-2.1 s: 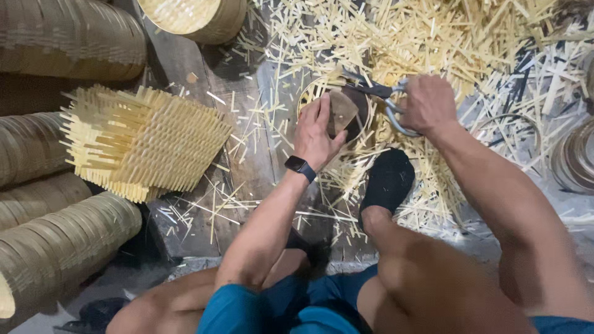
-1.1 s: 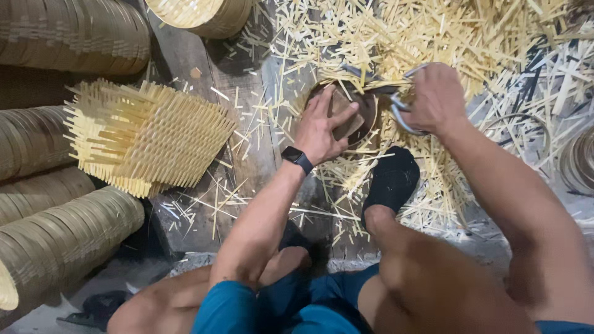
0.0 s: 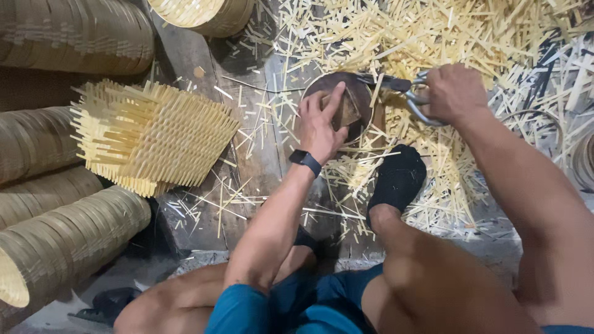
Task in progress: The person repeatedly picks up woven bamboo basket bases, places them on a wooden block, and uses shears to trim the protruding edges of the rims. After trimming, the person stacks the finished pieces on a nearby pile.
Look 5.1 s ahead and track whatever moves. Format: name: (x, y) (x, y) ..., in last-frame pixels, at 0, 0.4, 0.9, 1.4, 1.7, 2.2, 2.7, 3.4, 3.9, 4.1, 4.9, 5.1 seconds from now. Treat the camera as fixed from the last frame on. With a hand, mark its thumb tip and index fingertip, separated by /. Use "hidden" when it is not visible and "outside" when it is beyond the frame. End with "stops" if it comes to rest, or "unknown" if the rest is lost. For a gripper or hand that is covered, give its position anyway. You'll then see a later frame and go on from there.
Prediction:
large metal shears: (401, 85) (409, 72) (459, 60) (449, 58) stops
round wooden mold with block handle: (339, 107) (340, 109) (342, 112) (353, 112) (353, 110) (346, 107) (349, 114) (432, 99) (452, 93) (437, 95) (405, 82) (336, 98)
round woven bamboo basket: (338, 108) (339, 110) (342, 112) (352, 112) (353, 111) (347, 109) (343, 107) (353, 106) (342, 62) outside (182, 0) (182, 0)
left hand: (341, 131)/(343, 85) (357, 136)/(350, 90) (324, 83)/(318, 71) (345, 78)/(342, 71) (321, 108)/(315, 111) (323, 127)/(323, 129) (322, 130)/(321, 125) (311, 96)/(306, 93) (336, 110)/(344, 94) (237, 52)/(243, 36) (239, 40)/(244, 15) (237, 73)/(238, 48)
right hand: (411, 94)/(434, 92) (412, 92)/(438, 88) (449, 86)/(482, 69) (380, 95)/(385, 100) (388, 114)/(389, 115) (384, 117)/(383, 121) (383, 116)/(388, 106) (442, 97)/(465, 80) (436, 91)/(476, 67) (430, 93)/(467, 70) (419, 87)/(425, 66) (362, 99)/(362, 77)

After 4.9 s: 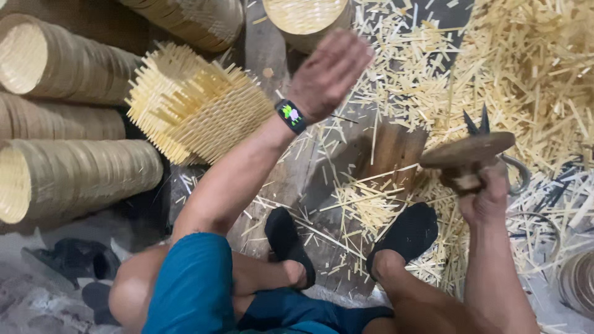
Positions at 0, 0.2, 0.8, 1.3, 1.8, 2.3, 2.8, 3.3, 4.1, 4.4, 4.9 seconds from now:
round wooden mold with block handle: (467, 158) (397, 145) (398, 160) (377, 146) (375, 144) (376, 151) hidden hidden hidden hidden hidden
woven bamboo mat: (221, 115) (221, 115) (221, 115) (234, 108) (179, 105) (179, 110) (377, 156) (386, 155) (383, 160) stops
thin bamboo hoop: (524, 243) (524, 243) (524, 243) (524, 243) (524, 243) (524, 243) (524, 243) (524, 243) (545, 245) (577, 253) (484, 333)
left hand: (347, 63)/(366, 48) (336, 90)/(352, 72) (190, 121)/(175, 116) (197, 130)/(192, 129) (161, 126)/(132, 121) (171, 127)/(169, 110) (349, 187)/(368, 178) (347, 146)/(343, 137) (307, 124)/(297, 112) (382, 166)/(385, 153) (426, 228)/(440, 227)
right hand: (472, 166)/(480, 151) (416, 155)/(422, 137) (434, 164)/(427, 162) (398, 161)/(394, 159) (399, 168)/(394, 180) (400, 176)/(393, 188) (421, 164)/(415, 158) (415, 166)/(423, 162) (514, 240)/(521, 242) (523, 236)/(525, 240) (475, 287)/(506, 284)

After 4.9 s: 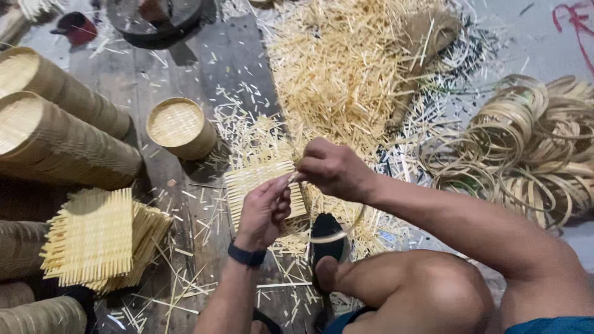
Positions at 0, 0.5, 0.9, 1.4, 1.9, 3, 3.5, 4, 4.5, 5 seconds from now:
woven bamboo mat: (265, 193) (265, 193) (265, 193) (265, 193) (265, 193) (265, 193) (281, 201) (278, 193) (274, 197) (272, 201)
thin bamboo hoop: (327, 206) (296, 241) (265, 204) (270, 210) (271, 204) (277, 206) (280, 205) (275, 196) (273, 198) (272, 202)
left hand: (281, 183)/(289, 182) (238, 181)/(248, 213) (213, 192)/(229, 196) (237, 190)/(241, 202) (247, 210)/(244, 208) (253, 214)/(249, 212) (272, 183)/(270, 180) (269, 179)/(268, 179) (268, 179)/(266, 186) (268, 179)/(264, 183)
right hand: (298, 180)/(304, 169) (257, 217)/(261, 205) (297, 160)/(286, 174) (295, 172)/(298, 187) (297, 196)/(298, 191) (303, 199)/(306, 197) (286, 229)/(291, 241) (282, 204)/(288, 205) (278, 177)/(282, 181) (278, 172)/(284, 183)

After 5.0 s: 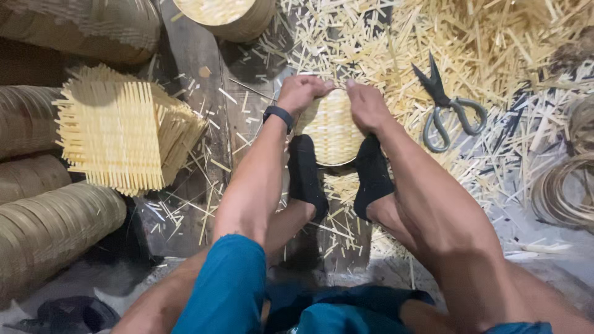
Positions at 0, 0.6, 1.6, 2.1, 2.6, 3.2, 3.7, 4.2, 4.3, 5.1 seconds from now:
large metal shears: (443, 101) (443, 101) (437, 113) (460, 151) (422, 137) (401, 118) (402, 118) (406, 117) (397, 116) (394, 119)
round wooden mold with block handle: hidden hidden (344, 141) (346, 132) (352, 123) (366, 132) (363, 134) (361, 129) (363, 134) (362, 135)
woven bamboo mat: (332, 122) (331, 131) (347, 147) (349, 135) (355, 126) (368, 133) (367, 135) (363, 130) (365, 134) (365, 136)
thin bamboo hoop: (332, 125) (330, 130) (343, 144) (345, 134) (352, 124) (364, 132) (362, 134) (359, 130) (361, 134) (361, 136)
left hand: (333, 82)/(324, 86) (304, 109)/(301, 110) (352, 162)/(325, 136) (356, 149)/(339, 119) (360, 140)/(352, 113) (360, 153)/(366, 124) (362, 155)/(360, 120) (364, 153)/(344, 106) (362, 159)/(350, 108) (380, 152)/(338, 112)
right hand: (351, 77)/(353, 92) (312, 95)/(329, 99) (439, 146)/(458, 127) (440, 154)/(450, 159) (413, 154)/(432, 144) (413, 136)/(435, 128) (418, 131)/(427, 123) (409, 133)/(431, 132) (413, 134)/(435, 130) (413, 138)/(435, 132)

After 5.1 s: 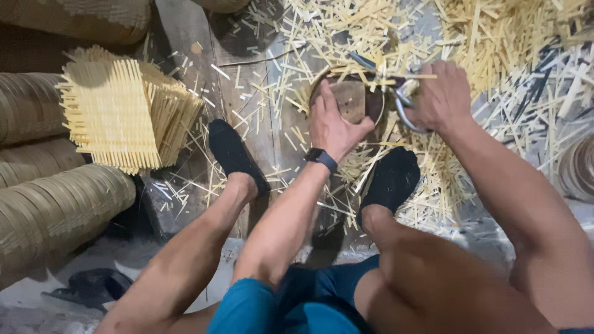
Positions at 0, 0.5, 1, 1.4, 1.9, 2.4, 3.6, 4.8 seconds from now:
large metal shears: (394, 82) (401, 79) (406, 82) (399, 77) (391, 76) (464, 48) stops
round wooden mold with block handle: (346, 102) (345, 99) (340, 101) (346, 103) (345, 102) (346, 112) (351, 108) (455, 99)
woven bamboo mat: (345, 103) (344, 100) (340, 102) (345, 104) (344, 103) (346, 110) (352, 109) (314, 100)
thin bamboo hoop: (345, 103) (344, 100) (340, 102) (345, 104) (344, 103) (346, 110) (352, 109) (314, 100)
left hand: (367, 119)/(319, 79) (353, 126)/(334, 74) (366, 120)/(335, 74) (360, 127)/(353, 79) (341, 135)/(363, 95) (340, 76)/(336, 71) (332, 133)/(336, 137) (326, 105)/(303, 88)
right hand: (414, 101)/(440, 93) (416, 94)/(438, 89) (417, 92)/(439, 81) (412, 89)/(438, 74) (419, 93)/(435, 86) (409, 98)/(423, 83) (376, 131)/(378, 136) (437, 108)/(482, 75)

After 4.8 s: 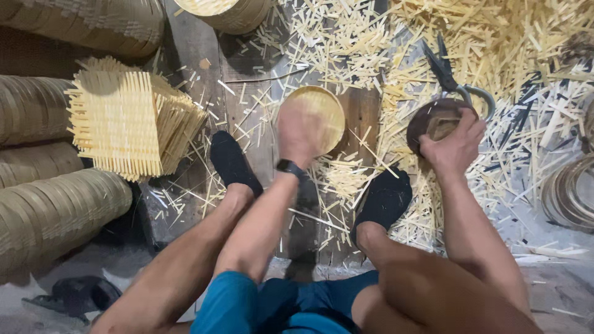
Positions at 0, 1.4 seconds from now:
woven bamboo mat: (313, 121) outside
thin bamboo hoop: (313, 121) outside
left hand: (325, 126)/(303, 109) (198, 14)/outside

